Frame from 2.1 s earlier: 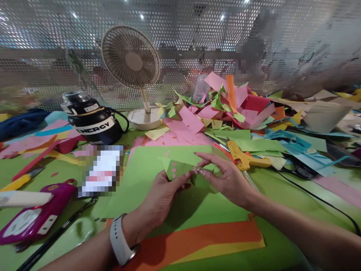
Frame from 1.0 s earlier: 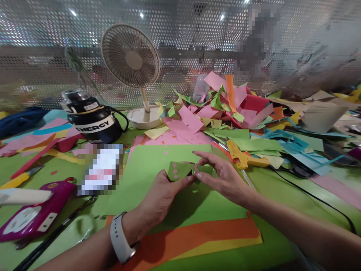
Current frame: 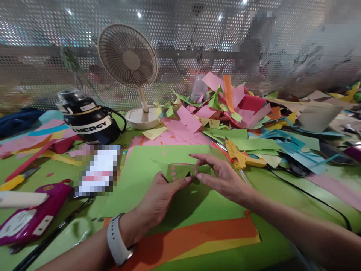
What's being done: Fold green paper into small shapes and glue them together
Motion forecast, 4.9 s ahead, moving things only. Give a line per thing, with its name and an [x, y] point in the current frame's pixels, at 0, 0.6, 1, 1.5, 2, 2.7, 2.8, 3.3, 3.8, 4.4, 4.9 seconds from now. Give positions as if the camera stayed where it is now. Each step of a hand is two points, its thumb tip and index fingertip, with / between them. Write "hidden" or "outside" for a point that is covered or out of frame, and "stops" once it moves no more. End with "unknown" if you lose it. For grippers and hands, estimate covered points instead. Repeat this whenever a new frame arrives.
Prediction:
left hand: [195, 177]/[195, 168] [192, 173]/[191, 168] [194, 175]/[191, 170] [195, 176]/[191, 168] [193, 177]/[192, 168] [191, 173]/[189, 169] [191, 173]/[189, 169] [190, 174]/[188, 170] [192, 175]/[190, 169] [194, 177]/[192, 169] [195, 179]/[190, 165]

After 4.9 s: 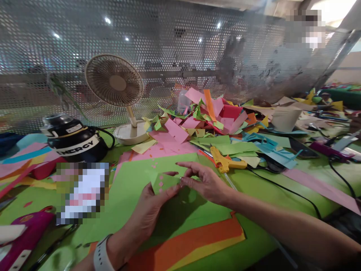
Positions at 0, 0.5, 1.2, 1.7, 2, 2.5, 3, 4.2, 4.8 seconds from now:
folded green paper with pink dots: [170, 181] [169, 181] [169, 180] [172, 177] [167, 173] [162, 175] [159, 173] stops
yellow hot glue gun: [223, 162] [223, 162] [223, 162] [223, 162] [223, 162] [220, 160] [217, 149] [202, 176] [200, 179]
left hand: [181, 187]/[176, 174] [179, 183]/[172, 170] [179, 183]/[171, 167] [182, 189]/[179, 184] [179, 184]/[176, 185] [172, 185]/[169, 184] [172, 183]/[167, 186] [172, 183]/[170, 181] [173, 184]/[170, 181]
right hand: [181, 180]/[175, 164] [185, 176]/[177, 164] [184, 178]/[177, 164] [199, 154]/[192, 147] [249, 127]/[248, 138] [235, 168]/[220, 153] [211, 162]/[209, 159] [193, 191]/[192, 188] [193, 192]/[189, 186]

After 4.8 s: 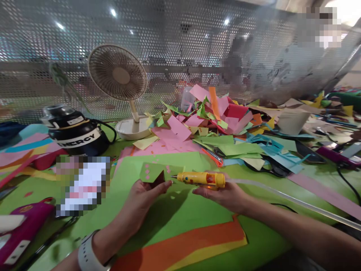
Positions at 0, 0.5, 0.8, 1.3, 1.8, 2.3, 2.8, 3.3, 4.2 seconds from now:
folded green paper with pink dots: [160, 172] [158, 172] [157, 172] [158, 172] [158, 172] [159, 173] [159, 173] [160, 174] [150, 166]
yellow hot glue gun: [203, 179] [205, 179] [205, 179] [203, 179] [204, 180] [203, 180] [202, 181] [202, 182] [221, 176]
left hand: [174, 183]/[172, 179] [174, 183]/[168, 185] [174, 183]/[169, 185] [174, 183]/[171, 184] [174, 185]/[172, 180] [174, 184]/[172, 182] [174, 185]/[171, 182] [174, 184]/[171, 180] [165, 176]/[160, 171]
right hand: [195, 193]/[191, 186] [196, 191]/[195, 187] [195, 190]/[194, 186] [195, 191]/[193, 186] [194, 191]/[193, 187] [194, 191]/[194, 189] [194, 192]/[193, 188] [194, 191]/[193, 187] [226, 179]/[219, 172]

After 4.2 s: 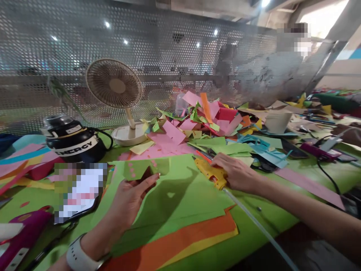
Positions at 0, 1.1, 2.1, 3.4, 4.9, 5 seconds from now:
folded green paper with pink dots: [146, 168] [113, 165] [153, 168] [157, 174] [163, 176] [164, 177]
yellow hot glue gun: [212, 173] [217, 168] stops
left hand: [160, 176]/[155, 172] [130, 167]/[124, 165] [163, 174]/[158, 175] [171, 180]/[169, 176] [175, 185]/[176, 179] [176, 185]/[175, 180]
right hand: [217, 176]/[211, 171] [154, 176]/[154, 159] [191, 162]/[175, 156] [182, 185]/[165, 171] [180, 177]/[175, 159] [180, 176]/[175, 158]

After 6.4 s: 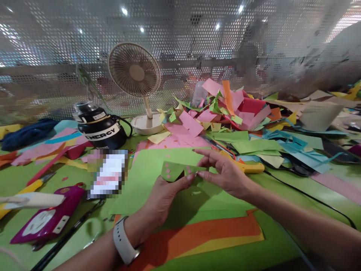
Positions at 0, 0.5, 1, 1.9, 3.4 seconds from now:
folded green paper with pink dots: [180, 172] [187, 161] [201, 159] [212, 186] hidden
left hand: [195, 175]/[193, 171] [189, 171]/[184, 163] [173, 159]/[173, 159] [188, 172]/[180, 164] [183, 165]/[190, 174]
right hand: [200, 174]/[193, 151] [203, 167]/[199, 144] [217, 160]/[213, 142] [248, 167]/[236, 184] [254, 145]/[241, 141]

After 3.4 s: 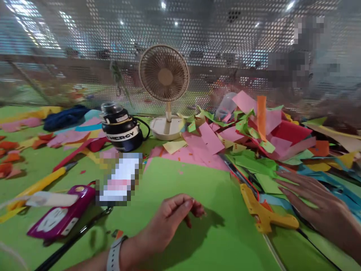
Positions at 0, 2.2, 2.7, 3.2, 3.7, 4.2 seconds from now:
yellow hot glue gun: [262, 214] [262, 214] [262, 214] [276, 218] [315, 251] outside
large green paper sheet: [183, 215] [176, 205] [176, 205] [165, 207] [174, 207] [174, 207]
left hand: [196, 203]/[202, 214] outside/[196, 222] [167, 246]/[192, 230] [164, 243]/[192, 232] [243, 258]/[236, 210] [298, 223]/[273, 193]

